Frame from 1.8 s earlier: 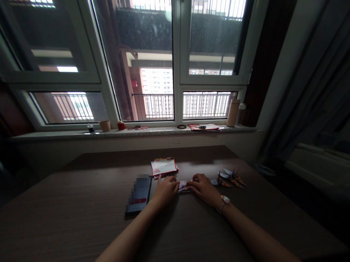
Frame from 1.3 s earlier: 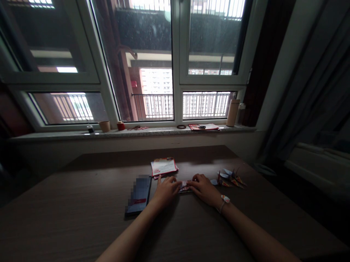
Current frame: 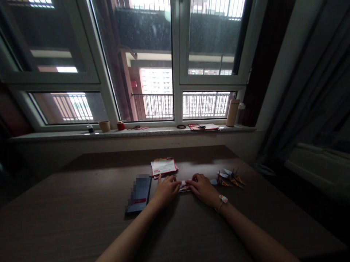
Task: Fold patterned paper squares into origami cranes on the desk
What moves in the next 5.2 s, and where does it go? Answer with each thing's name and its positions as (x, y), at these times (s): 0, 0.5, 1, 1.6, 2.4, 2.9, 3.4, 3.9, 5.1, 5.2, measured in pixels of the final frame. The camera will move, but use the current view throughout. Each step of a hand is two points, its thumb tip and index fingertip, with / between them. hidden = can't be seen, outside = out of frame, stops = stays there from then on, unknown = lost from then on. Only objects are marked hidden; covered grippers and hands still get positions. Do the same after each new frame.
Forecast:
left hand: (179, 185)/(183, 184) (179, 187)/(183, 184) (184, 190)/(182, 184) (185, 191)/(182, 184) (186, 191)/(181, 185) (185, 192)/(181, 185) (181, 192)/(179, 190) (185, 195)/(185, 186) stops

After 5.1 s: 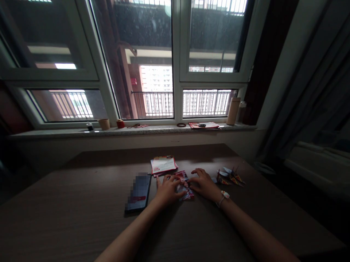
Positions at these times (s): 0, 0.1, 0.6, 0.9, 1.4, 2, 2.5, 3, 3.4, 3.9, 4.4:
right hand: (191, 187)/(187, 183) (191, 188)/(187, 183) (193, 196)/(188, 184) (195, 198)/(189, 186) (194, 195)/(190, 187) (192, 187)/(191, 188) (190, 181)/(189, 182) (189, 176)/(188, 177) (188, 174)/(188, 175) stops

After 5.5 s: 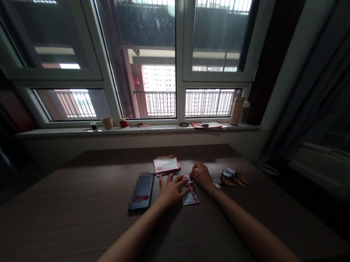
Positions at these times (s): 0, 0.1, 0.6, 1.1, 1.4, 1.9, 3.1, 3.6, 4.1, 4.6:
left hand: (190, 189)/(189, 180) (190, 189)/(189, 180) (190, 189)/(189, 180) (190, 189)/(190, 180) (190, 191)/(189, 180) (188, 188)/(189, 178) (187, 187)/(187, 179) (190, 196)/(190, 184) (190, 197)/(190, 185) (188, 194)/(189, 182)
right hand: (191, 175)/(191, 175) (191, 175)/(191, 175) (193, 180)/(192, 180) (194, 184)/(193, 183) (194, 185)/(192, 184) (194, 187)/(190, 185) (195, 201)/(190, 184) (196, 185)/(194, 186) (195, 181)/(193, 180) (196, 179)/(193, 175)

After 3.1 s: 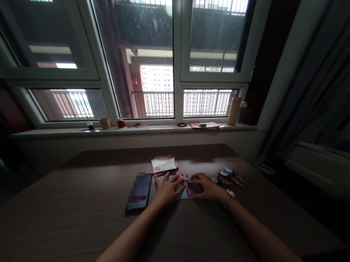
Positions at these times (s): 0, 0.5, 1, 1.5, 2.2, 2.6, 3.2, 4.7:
left hand: (184, 187)/(185, 179) (187, 196)/(188, 184) (187, 197)/(187, 184) (185, 194)/(187, 182) (180, 186)/(180, 180) (181, 188)/(181, 180) (181, 187)/(183, 179) (183, 187)/(181, 186)
right hand: (192, 200)/(187, 184) (193, 185)/(191, 186) (193, 181)/(191, 180) (193, 179)/(190, 175) (193, 184)/(190, 184) (191, 188)/(189, 186) (191, 189)/(189, 190) (188, 181)/(188, 181)

